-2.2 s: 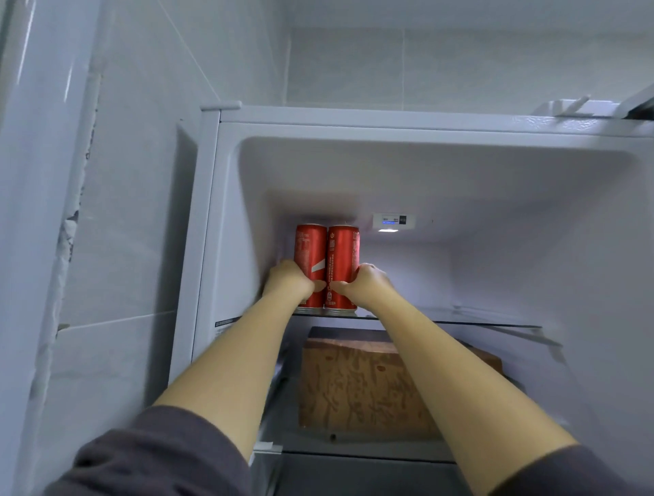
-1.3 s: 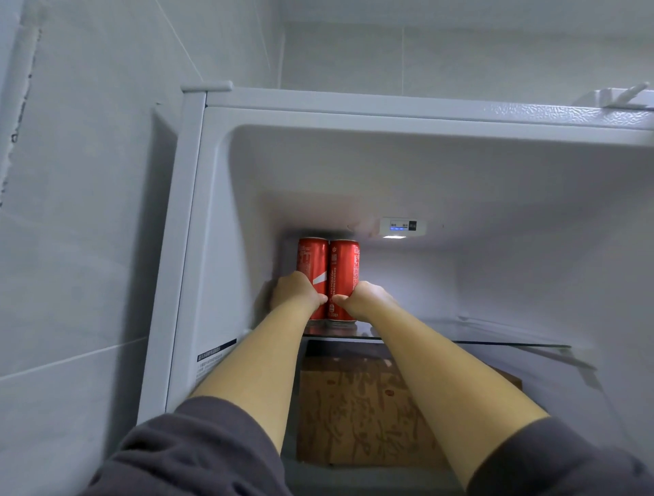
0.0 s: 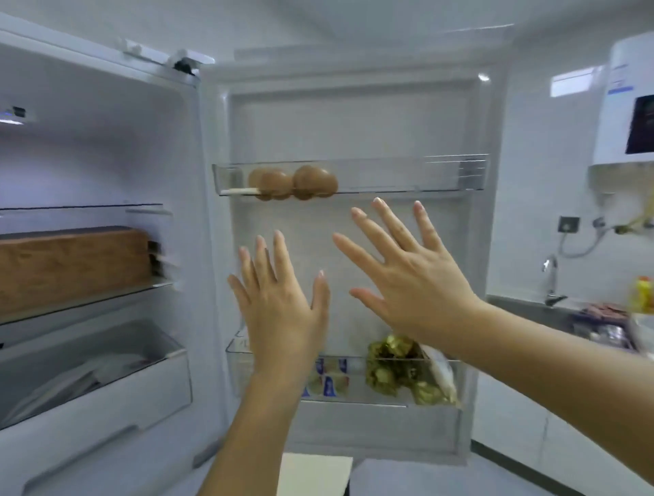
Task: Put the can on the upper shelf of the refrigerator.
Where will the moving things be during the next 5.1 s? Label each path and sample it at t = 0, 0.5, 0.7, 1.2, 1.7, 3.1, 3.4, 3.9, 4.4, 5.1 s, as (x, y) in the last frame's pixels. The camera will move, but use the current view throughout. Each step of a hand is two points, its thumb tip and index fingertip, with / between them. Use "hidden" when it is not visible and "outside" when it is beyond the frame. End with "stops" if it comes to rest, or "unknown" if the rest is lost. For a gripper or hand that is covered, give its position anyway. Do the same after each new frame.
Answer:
left hand: (320, 268)/(274, 232) outside/(604, 363) outside outside unknown
right hand: (355, 288)/(351, 244) outside outside unknown

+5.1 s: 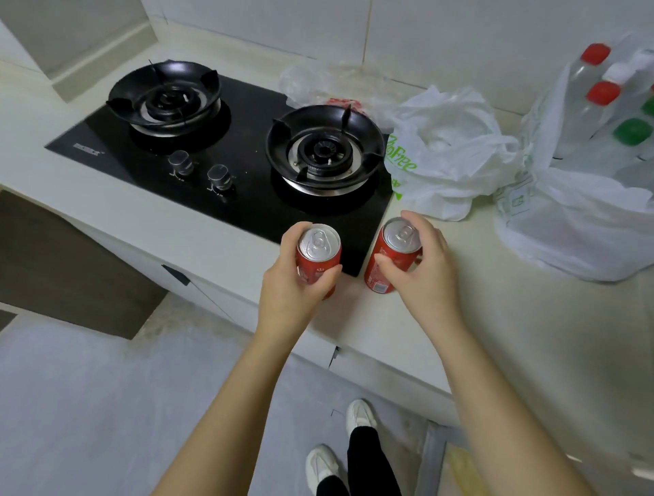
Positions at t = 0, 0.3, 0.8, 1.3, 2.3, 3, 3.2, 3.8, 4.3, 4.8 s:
red cola can: (318, 261) (317, 257) (317, 263) (313, 263) (183, 259) outside outside hidden hidden hidden
red cola can: (393, 256) (395, 254) (396, 256) (389, 254) (352, 210) outside outside hidden hidden hidden
left hand: (338, 269)/(314, 229) (336, 274)/(310, 236) (336, 294)/(313, 271) (337, 296)/(313, 271) (233, 302)/(167, 264) outside outside unknown
right hand: (377, 256)/(401, 212) (377, 263)/(407, 227) (367, 290)/(388, 274) (358, 289)/(378, 263) (302, 280)/(334, 235) outside outside unknown

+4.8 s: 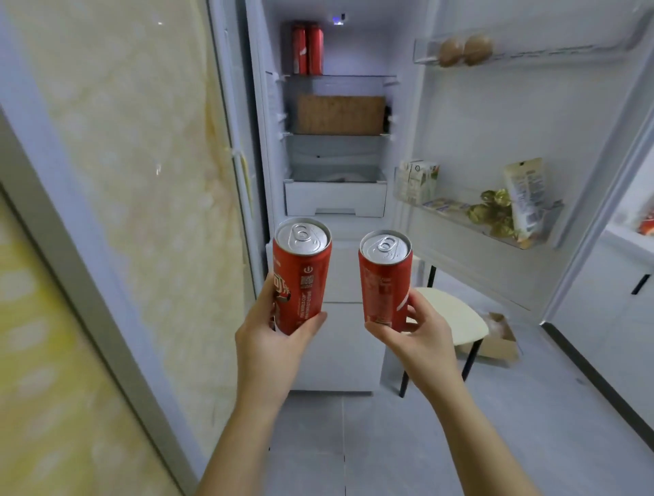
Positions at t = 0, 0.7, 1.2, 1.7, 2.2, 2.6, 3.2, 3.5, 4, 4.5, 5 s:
red cola can: (300, 276) (186, 47) outside (263, 36) (311, 55) (306, 65) (294, 44) (298, 40) (299, 47) stops
red cola can: (385, 281) (367, 61) outside (364, 32) (381, 51) (365, 62) (326, 45) (322, 45) (318, 49) stops
left hand: (326, 315)/(290, 272) (261, 135)/(189, 62) (228, 60)/(171, 2) (293, 77)/(255, 37) (329, 84)/(298, 55) (320, 89)/(296, 66) (307, 61)/(286, 42) (309, 56)/(290, 38) (308, 61)/(293, 48) (309, 64)/(295, 55) (304, 60)/(291, 54)
right hand: (369, 326)/(382, 290) (331, 155)/(362, 93) (318, 94)/(343, 39) (345, 86)/(360, 53) (365, 86)/(375, 61) (353, 92)/(363, 72) (318, 61)/(333, 45) (314, 59)/(329, 47) (310, 60)/(322, 55) (309, 64)/(324, 56) (314, 60)/(324, 56)

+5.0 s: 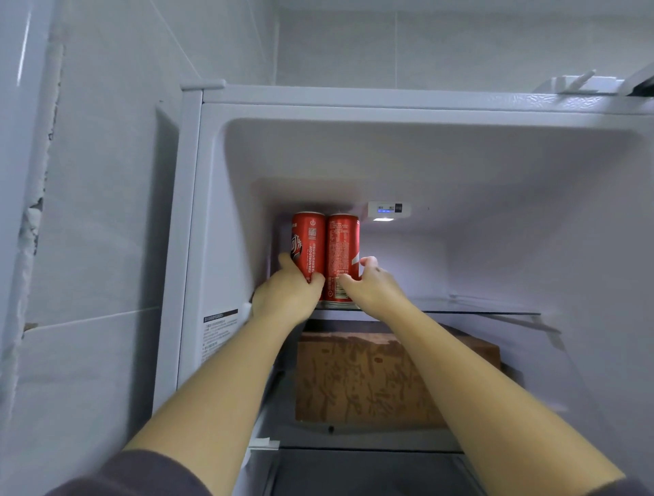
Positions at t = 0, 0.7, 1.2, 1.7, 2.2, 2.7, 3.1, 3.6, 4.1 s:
left hand: (317, 271)/(290, 259) (310, 277)/(287, 258) (313, 280)/(292, 263) (311, 279)/(293, 262) (310, 281)/(284, 264) (369, 305)/(338, 265) outside/(630, 333) unknown
right hand: (339, 271)/(355, 263) (337, 280)/(349, 268) (339, 286)/(356, 276) (340, 285)/(356, 278) (334, 283)/(358, 270) (441, 318)/(440, 265) outside unknown

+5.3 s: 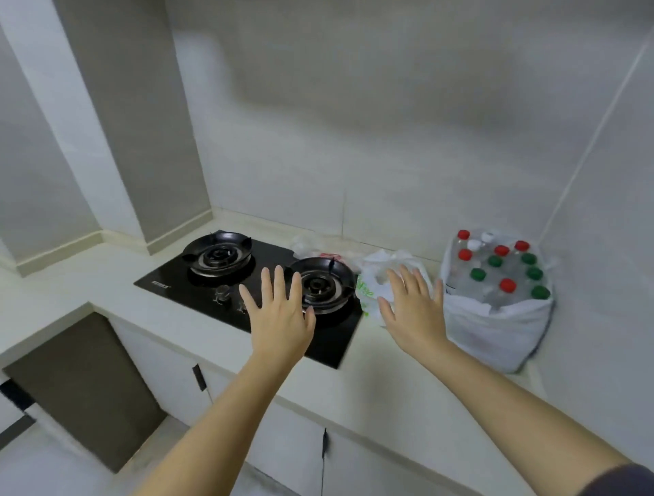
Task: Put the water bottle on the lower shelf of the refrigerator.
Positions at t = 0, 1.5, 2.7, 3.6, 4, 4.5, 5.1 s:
green-capped water bottle: (472, 287) (478, 272) (397, 273) (375, 321) (369, 325) (363, 339) (363, 336)
red-capped water bottle: (499, 298) (497, 290) (422, 272) (402, 317) (399, 320) (398, 331) (397, 331)
left hand: (307, 310)/(293, 279) (485, 277)/(475, 267) (402, 251)/(388, 249) (380, 306)/(371, 301) (377, 341)/(345, 309) (380, 356)/(347, 330) (377, 357)/(360, 334)
right hand: (382, 295)/(389, 269) (496, 280)/(507, 284) (420, 248)/(430, 250) (395, 297)/(408, 296) (401, 324)/(410, 305) (386, 355)/(398, 330) (386, 358)/(394, 337)

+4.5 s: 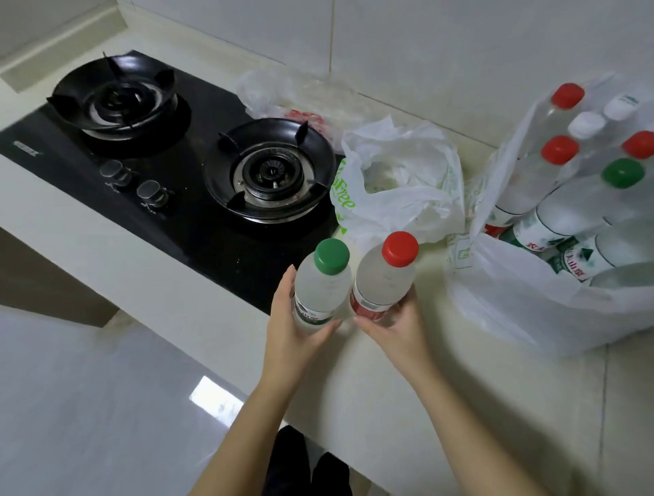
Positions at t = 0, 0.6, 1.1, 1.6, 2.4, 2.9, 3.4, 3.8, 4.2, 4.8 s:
green-capped water bottle: (320, 287) (320, 285) (231, 136) hidden hidden hidden hidden hidden hidden hidden
red-capped water bottle: (382, 279) (381, 276) (423, 117) hidden hidden hidden hidden hidden hidden hidden
left hand: (342, 321)/(295, 268) (337, 318)/(313, 284) (301, 224)/(247, 183) unknown
right hand: (353, 316)/(383, 272) (355, 314)/(375, 283) (351, 213)/(400, 154) (320, 40)/outside unknown

